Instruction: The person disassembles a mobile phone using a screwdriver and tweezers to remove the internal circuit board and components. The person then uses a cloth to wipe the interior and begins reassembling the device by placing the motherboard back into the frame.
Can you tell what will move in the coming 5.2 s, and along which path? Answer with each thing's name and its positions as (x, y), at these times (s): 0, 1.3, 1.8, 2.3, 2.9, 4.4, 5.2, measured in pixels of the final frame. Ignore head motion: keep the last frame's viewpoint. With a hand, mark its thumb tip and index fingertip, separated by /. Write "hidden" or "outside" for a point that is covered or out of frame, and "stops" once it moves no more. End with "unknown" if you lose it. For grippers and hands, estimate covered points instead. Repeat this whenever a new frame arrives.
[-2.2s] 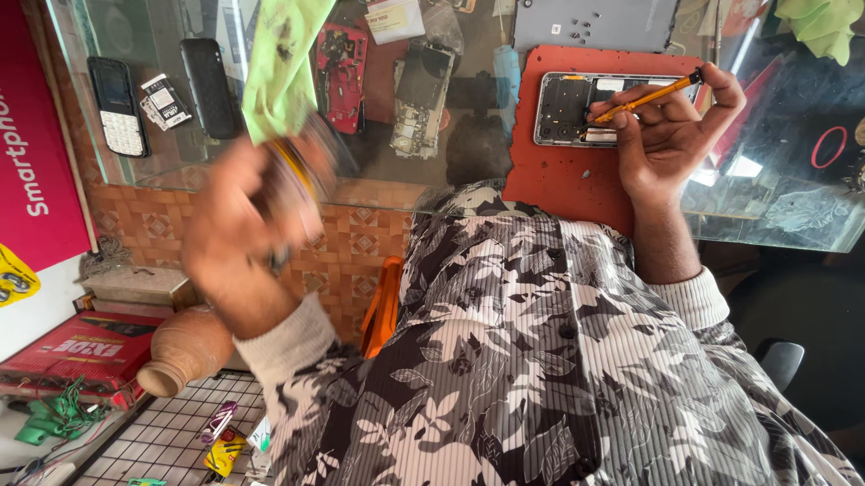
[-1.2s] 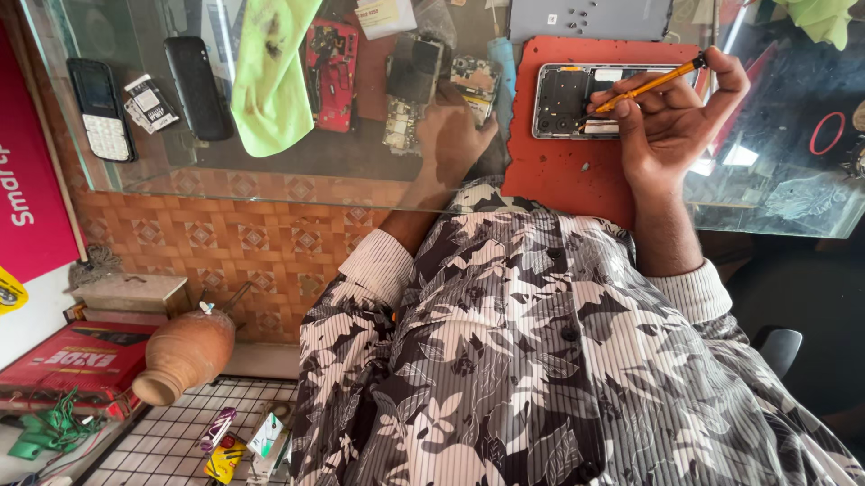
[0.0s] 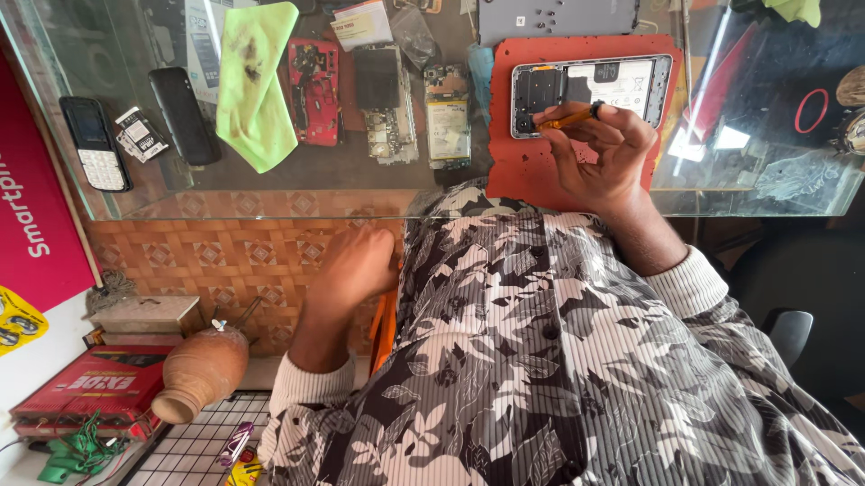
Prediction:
orange precision screwdriver: (570, 119) (556, 125) (553, 132) (632, 98) (701, 100) (664, 133) (662, 131)
opened smartphone with white battery: (592, 96) (593, 98) (592, 98) (592, 95) (592, 95) (564, 99) (570, 99)
left hand: (393, 258)/(383, 253) (540, 143)/(525, 55) (541, 149)/(523, 55) (523, 132)/(519, 126) (527, 37)/(523, 35) (578, 140)/(590, 107) (529, 165)/(542, 45)
right hand: (552, 131)/(601, 111) (538, 129)/(575, 108) (544, 138)/(586, 121) (601, 110)/(675, 75) (668, 105)/(772, 78) (640, 124)/(694, 118) (647, 133)/(694, 123)

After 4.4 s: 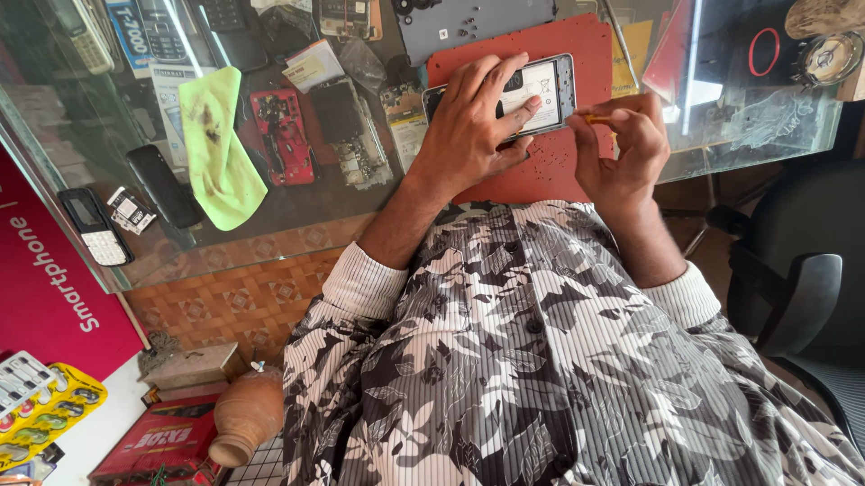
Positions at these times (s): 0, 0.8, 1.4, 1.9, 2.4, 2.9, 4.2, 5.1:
orange precision screwdriver: (599, 119) (595, 117) (602, 114) (600, 131) (550, 158) hidden hidden (611, 96)
left hand: (528, 138)/(532, 104) (486, 171)/(464, 59) (481, 157)/(465, 90) (480, 159)/(465, 94) (544, 154)/(535, 109) (573, 120)/(571, 114) (479, 35)/outside (553, 136)/(551, 101)
right hand: (578, 113)/(618, 101) (586, 120)/(618, 106) (576, 104)/(628, 100) (598, 126)/(610, 139) (579, 143)/(576, 124) (572, 174)/(569, 172) (586, 161)/(570, 161) (592, 103)/(650, 93)

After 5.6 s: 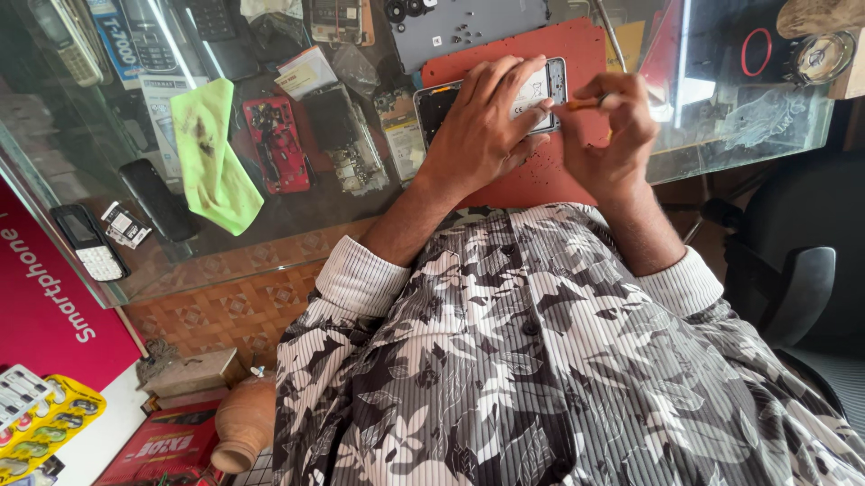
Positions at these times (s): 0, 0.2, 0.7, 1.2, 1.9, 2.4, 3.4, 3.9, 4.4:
orange precision screwdriver: (584, 104) (576, 116) (592, 99) (588, 103) (603, 96) (601, 102) (611, 96) (592, 116) (598, 92)
left hand: (548, 139)/(545, 102) (548, 140)/(545, 101) (550, 141)/(543, 108) (553, 141)/(548, 103) (547, 142)/(547, 106) (549, 138)/(543, 114) (465, 25)/(463, 30) (463, 53)/(462, 43) (551, 140)/(546, 98)
right hand: (564, 100)/(610, 97) (573, 115)/(588, 119) (569, 97)/(614, 83) (592, 108)/(613, 114) (574, 98)/(636, 83) (588, 104)/(626, 86) (591, 105)/(649, 81) (590, 117)/(606, 116) (577, 87)/(631, 70)

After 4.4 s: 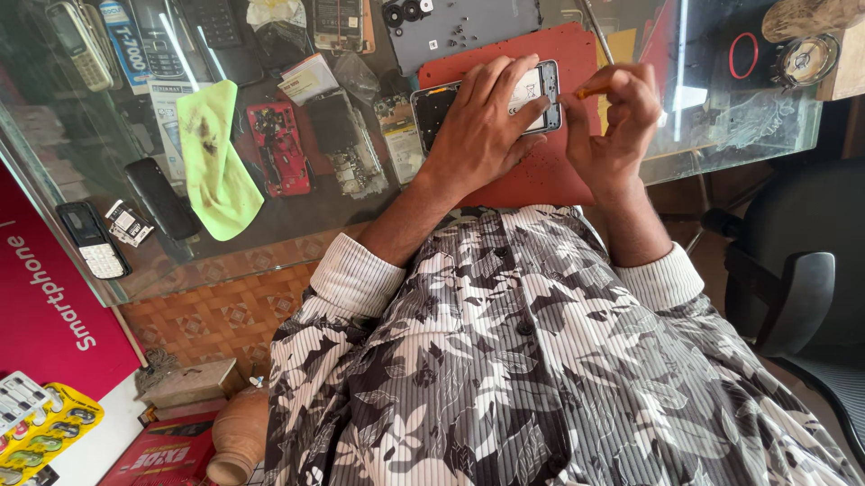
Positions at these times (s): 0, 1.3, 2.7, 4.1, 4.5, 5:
orange precision screwdriver: (589, 92) (590, 92) (604, 77) (531, 165) (560, 170) (604, 75)
left hand: (546, 141)/(540, 100) (544, 142)/(537, 106) (463, 28)/(460, 23) (522, 140)/(536, 92) (540, 138)/(537, 89) (541, 147)/(537, 88)
right hand: (569, 88)/(619, 69) (571, 92)/(614, 70) (581, 88)/(634, 66) (558, 121)/(540, 91) (559, 144)/(546, 130) (578, 90)/(642, 60)

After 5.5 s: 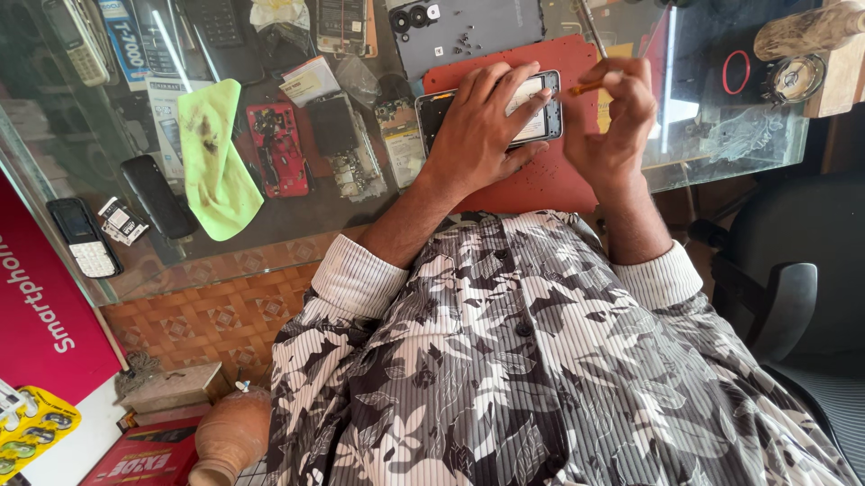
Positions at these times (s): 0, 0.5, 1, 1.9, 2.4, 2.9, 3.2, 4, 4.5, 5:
orange precision screwdriver: (588, 88) (583, 88) (587, 83) (630, 70) (581, 89) (593, 79) (585, 71) (584, 79) (593, 73) (628, 75)
left hand: (546, 147)/(543, 92) (542, 148)/(541, 95) (544, 147)/(541, 93) (544, 89)/(536, 79) (461, 41)/(458, 31) (496, 79)/(486, 60) (543, 155)/(543, 99) (542, 146)/(545, 102) (540, 148)/(544, 102) (547, 87)/(547, 82)
right hand: (566, 86)/(611, 73) (570, 104)/(609, 80) (575, 88)/(612, 59) (605, 79)/(680, 54) (571, 93)/(599, 86) (579, 76)/(619, 59) (563, 76)/(612, 54) (577, 84)/(600, 74) (565, 79)/(621, 53) (600, 81)/(673, 52)

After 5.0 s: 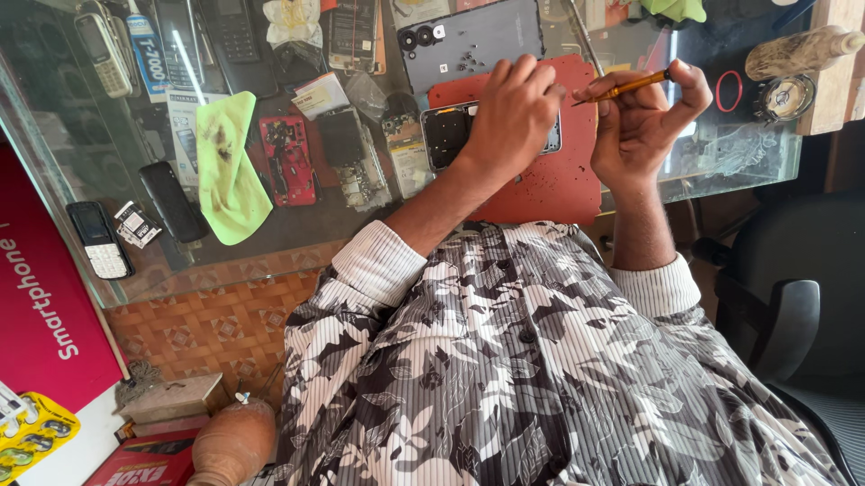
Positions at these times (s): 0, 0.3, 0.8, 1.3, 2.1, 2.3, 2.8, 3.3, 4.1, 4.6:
orange precision screwdriver: (627, 88) (633, 89) (605, 80) (569, 84) (573, 77) (571, 81) (587, 67) (590, 81) (627, 82) (597, 91)
left hand: (550, 100)/(550, 95) (550, 91)/(541, 86) (472, 54)/(469, 55) (467, 81)/(474, 66) (538, 162)/(537, 109) (539, 160)/(537, 107) (537, 161)/(536, 108) (544, 157)/(534, 109) (547, 92)/(538, 75) (486, 45)/(480, 44)
right hand: (601, 94)/(669, 67) (604, 97)/(673, 73) (583, 91)/(640, 65) (561, 83)/(578, 62) (562, 93)/(597, 60) (565, 89)/(592, 65) (563, 68)/(609, 35) (576, 89)/(610, 61) (606, 89)/(670, 60) (577, 104)/(627, 77)

